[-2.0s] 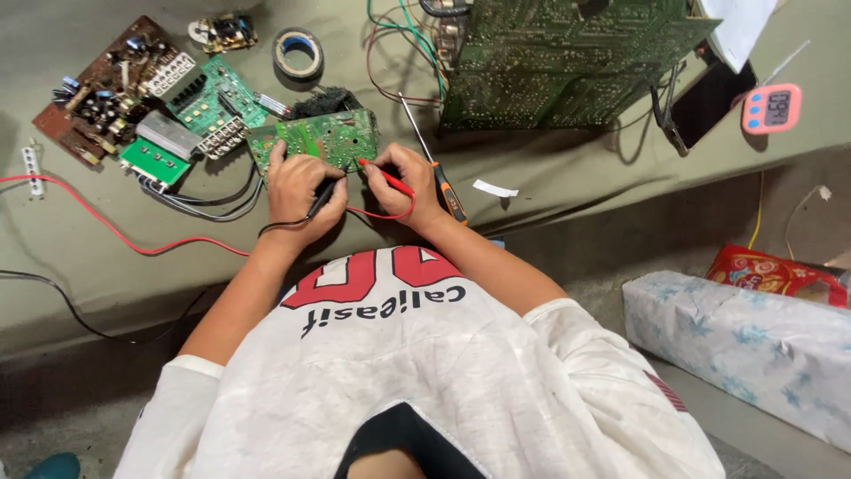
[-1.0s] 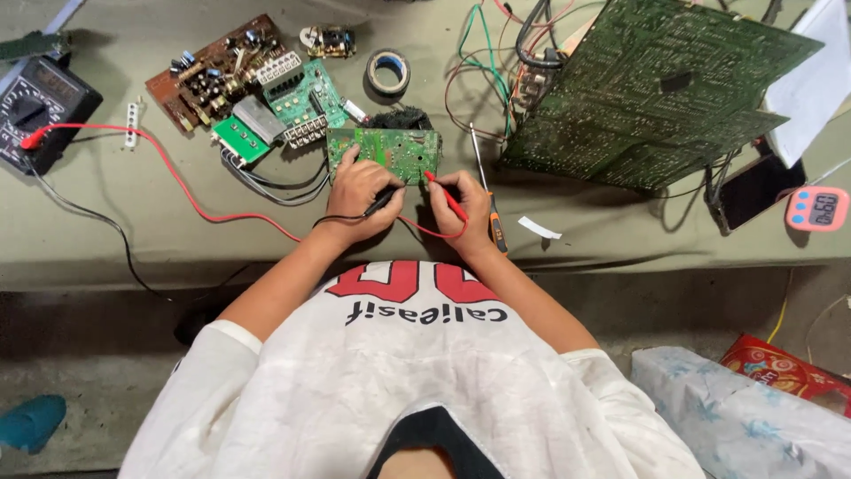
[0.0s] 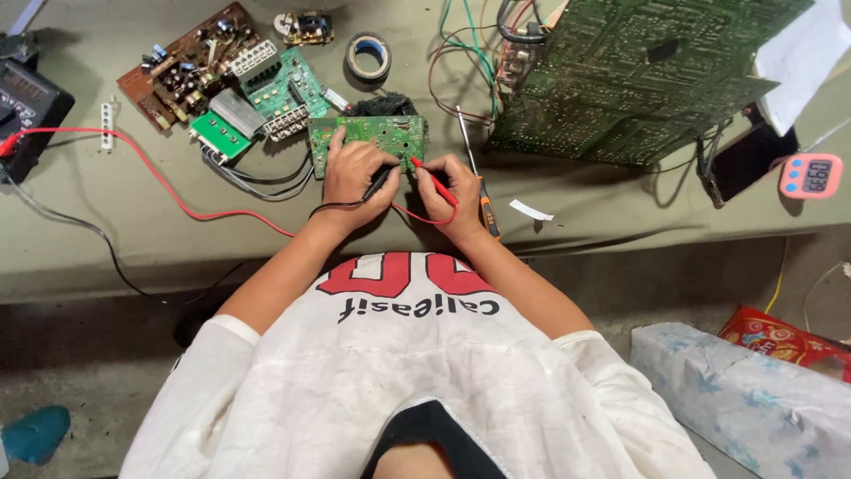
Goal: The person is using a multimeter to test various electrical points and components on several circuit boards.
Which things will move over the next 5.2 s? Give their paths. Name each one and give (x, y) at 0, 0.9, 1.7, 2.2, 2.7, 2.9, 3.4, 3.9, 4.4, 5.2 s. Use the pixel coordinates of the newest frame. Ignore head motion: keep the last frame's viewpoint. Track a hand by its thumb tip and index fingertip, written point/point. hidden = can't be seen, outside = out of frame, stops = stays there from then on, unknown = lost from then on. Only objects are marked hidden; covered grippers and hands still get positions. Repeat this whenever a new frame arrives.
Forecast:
red multimeter probe: (437, 184) (495, 181) (444, 171) (457, 162) (541, 146) (585, 152) (626, 161) (646, 171) (559, 148) (527, 133)
black multimeter probe: (378, 182) (378, 190) (405, 192) (429, 197) (516, 164) (562, 166) (594, 179) (615, 185) (504, 179) (482, 107)
left hand: (399, 169)/(395, 166) (402, 177)/(401, 174) (428, 191)/(421, 178) (443, 200)/(438, 183) (463, 262)/(473, 242) (467, 255)/(472, 238) (469, 237)/(471, 222) (481, 223)/(483, 210) (485, 197)/(490, 167) (478, 118)/(491, 94)
right hand: (421, 169)/(424, 168) (480, 197)/(474, 177) (440, 208)/(441, 196) (452, 188)/(451, 187) (536, 162)/(534, 160) (580, 163)/(578, 166) (610, 184)/(611, 177) (628, 192)/(628, 184) (519, 174)/(525, 171) (522, 142)/(536, 124)

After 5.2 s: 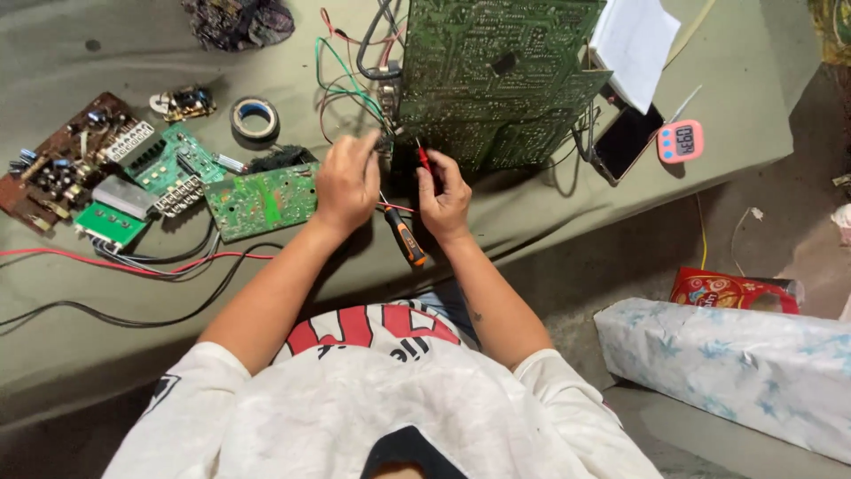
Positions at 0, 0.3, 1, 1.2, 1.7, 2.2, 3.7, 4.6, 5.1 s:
red multimeter probe: (424, 160) (416, 163) (555, 144) (587, 148) (605, 110) (577, 88) (390, 116) (385, 109) (384, 110)
black multimeter probe: (375, 145) (380, 163) (355, 132) (364, 123) (360, 103) (303, 47) (338, 126) stops
large green circuit board: (495, 80) (495, 80) (495, 80) (494, 85) (494, 83) (445, 41) (398, 37) stops
left hand: (374, 155)/(380, 132) (375, 175)/(386, 149) (362, 132)/(368, 118) (370, 123)/(378, 111) (366, 114)/(378, 96) (313, 56)/(323, 37) (348, 128)/(345, 107) (342, 124)/(338, 111) (344, 125)/(337, 115)
right hand: (422, 168)/(429, 150) (418, 171)/(421, 153) (547, 130)/(545, 119) (581, 128)/(598, 112) (596, 97)/(609, 83) (570, 70)/(575, 55) (396, 131)/(403, 111) (389, 121)/(394, 113) (388, 120)/(392, 116)

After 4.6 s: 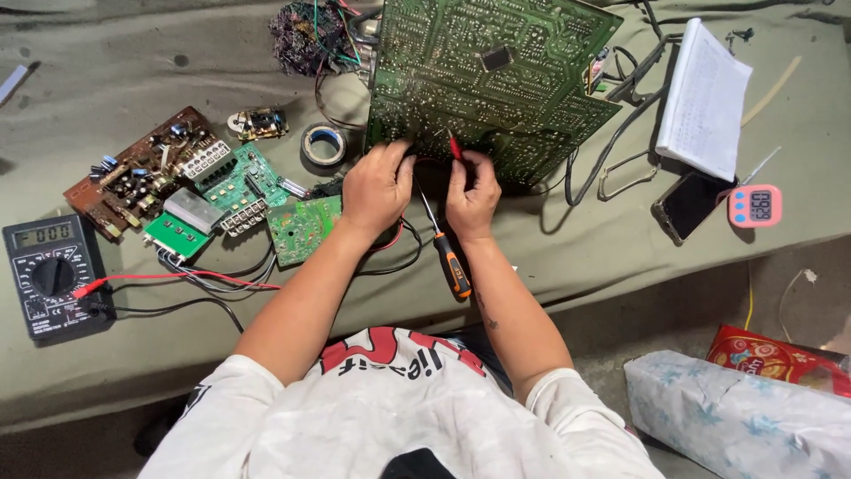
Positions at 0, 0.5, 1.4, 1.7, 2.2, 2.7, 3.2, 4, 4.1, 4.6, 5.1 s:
right hand: (459, 162)/(464, 153) (457, 160)/(462, 156) (451, 163)/(455, 161) (455, 162)/(460, 163) (451, 163)/(457, 162) (451, 161)/(456, 161) (453, 163)/(456, 164) (447, 167)/(452, 169) (450, 166)/(455, 168) (447, 167)/(452, 169) (458, 174)/(467, 172)

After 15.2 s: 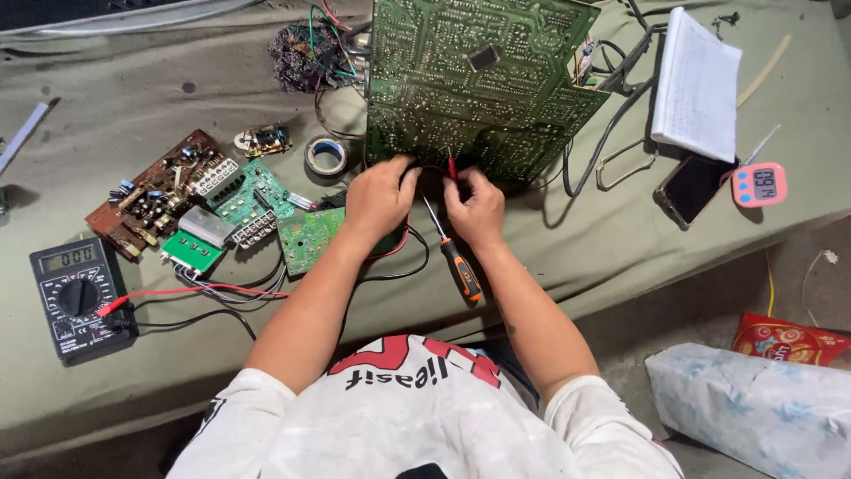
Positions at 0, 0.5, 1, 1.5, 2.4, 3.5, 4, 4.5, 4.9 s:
red multimeter probe: (452, 169) (455, 166) (457, 166) (455, 169) (451, 168) (466, 137) (460, 140) (461, 138) (451, 144)
black multimeter probe: (406, 173) (407, 173) (408, 174) (407, 175) (405, 173) (412, 128) (413, 129) (415, 134) (422, 140)
left hand: (416, 172)/(412, 164) (418, 174)/(413, 165) (420, 174)/(416, 166) (420, 173)/(415, 167) (419, 170)/(416, 163) (408, 142)/(411, 123) (408, 142)/(409, 124) (412, 143)/(410, 128) (419, 146)/(419, 139)
right hand: (446, 182)/(457, 181) (448, 179)/(458, 178) (451, 179)/(460, 177) (449, 181)/(459, 178) (448, 182)/(457, 177) (462, 156)/(469, 141) (458, 158)/(465, 147) (463, 160)/(458, 148) (454, 161)/(454, 155)

